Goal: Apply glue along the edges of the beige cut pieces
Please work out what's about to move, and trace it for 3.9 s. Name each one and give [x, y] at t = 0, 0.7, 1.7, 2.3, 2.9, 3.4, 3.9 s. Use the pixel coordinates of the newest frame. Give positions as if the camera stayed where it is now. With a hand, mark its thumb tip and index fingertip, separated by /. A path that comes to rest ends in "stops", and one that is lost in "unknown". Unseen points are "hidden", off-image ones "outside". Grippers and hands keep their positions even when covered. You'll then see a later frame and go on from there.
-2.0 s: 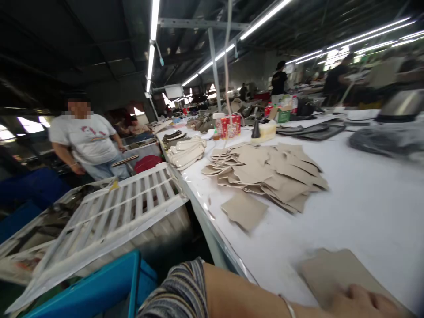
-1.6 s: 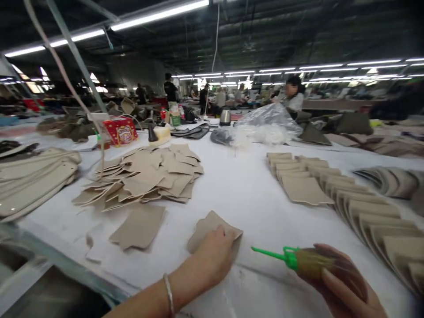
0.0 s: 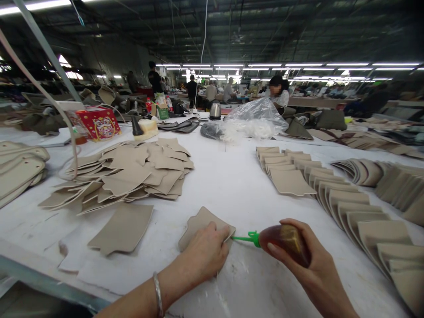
amber glue bottle with green nozzle: [283, 244] [280, 252] [279, 267] [281, 261] [281, 257] [285, 255] [299, 256]
right hand: [272, 240]/[282, 225] [271, 247]/[279, 230] [269, 267]/[273, 246] [272, 261]/[278, 243] [273, 250]/[281, 233] [277, 251]/[283, 236] [297, 248]/[291, 237]

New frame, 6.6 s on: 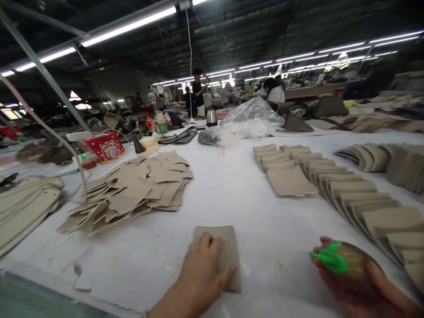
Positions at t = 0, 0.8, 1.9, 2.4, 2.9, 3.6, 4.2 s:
amber glue bottle with green nozzle: [351, 268] [331, 269] [275, 251] [280, 246] [279, 250] [276, 260] [275, 275]
beige cut piece with tab: [217, 256] [210, 248] [202, 246] [202, 246] [203, 246] [204, 250] [205, 251]
left hand: [232, 269]/[226, 250] [228, 264]/[227, 245] [223, 250]/[233, 241] [224, 253]/[232, 240] [223, 254]/[232, 245] [222, 256]/[230, 239] [223, 256]/[229, 239]
right hand: [357, 262]/[339, 249] [333, 260]/[319, 244] [263, 248]/[273, 229] [266, 243]/[278, 227] [266, 243]/[277, 228] [264, 253]/[273, 235] [264, 267]/[271, 247]

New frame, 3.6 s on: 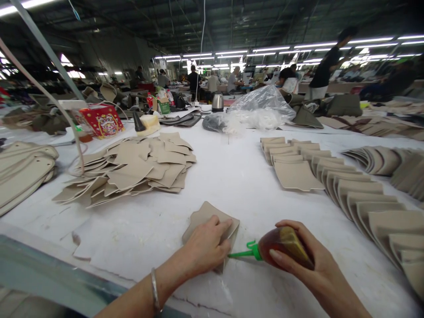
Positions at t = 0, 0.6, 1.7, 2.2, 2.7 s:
amber glue bottle with green nozzle: [284, 248] [282, 261] [289, 250] [293, 242] [292, 240]
right hand: [274, 240]/[282, 225] [273, 254]/[279, 235] [279, 248]/[286, 231] [282, 245]/[290, 228] [283, 239]/[292, 224]

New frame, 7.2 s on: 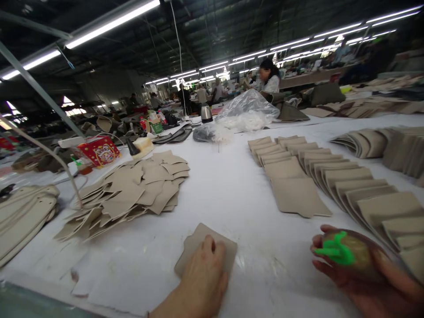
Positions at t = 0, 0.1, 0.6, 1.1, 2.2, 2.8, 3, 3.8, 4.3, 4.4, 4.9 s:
amber glue bottle with green nozzle: [354, 256] [349, 256] [319, 260] [289, 249] [268, 241] [264, 249] [266, 244] [259, 268] [268, 263] [263, 266] [271, 244]
beige cut piece with tab: [206, 254] [206, 254] [201, 248] [198, 246] [198, 246] [198, 248] stops
left hand: [221, 274]/[225, 253] [220, 278]/[224, 257] [217, 271]/[222, 253] [212, 247]/[225, 239] [214, 251]/[223, 251] [212, 251]/[225, 245] [212, 253]/[224, 246] [212, 253]/[222, 239] [212, 253]/[222, 238] stops
right hand: [363, 243]/[333, 233] [354, 244]/[329, 233] [319, 257]/[307, 236] [272, 250]/[281, 225] [255, 241]/[269, 223] [253, 244]/[263, 227] [252, 245]/[264, 229] [249, 266]/[258, 246] [255, 265]/[263, 242] [255, 262]/[262, 242] [259, 245]/[269, 229]

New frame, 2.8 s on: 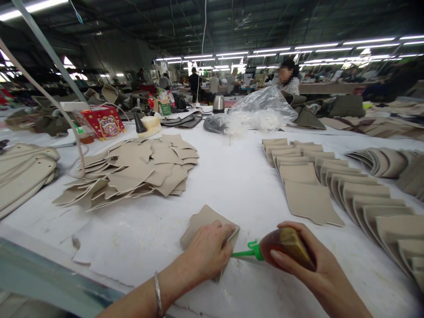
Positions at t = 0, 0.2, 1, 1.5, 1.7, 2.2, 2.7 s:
amber glue bottle with green nozzle: [286, 248] [290, 243] [282, 266] [290, 262] [286, 264] [294, 244] [292, 249]
right hand: [276, 241]/[284, 226] [276, 243]/[285, 228] [274, 263]/[278, 244] [278, 262]/[283, 241] [279, 259]/[283, 240] [282, 243]/[291, 229] [283, 245]/[290, 228]

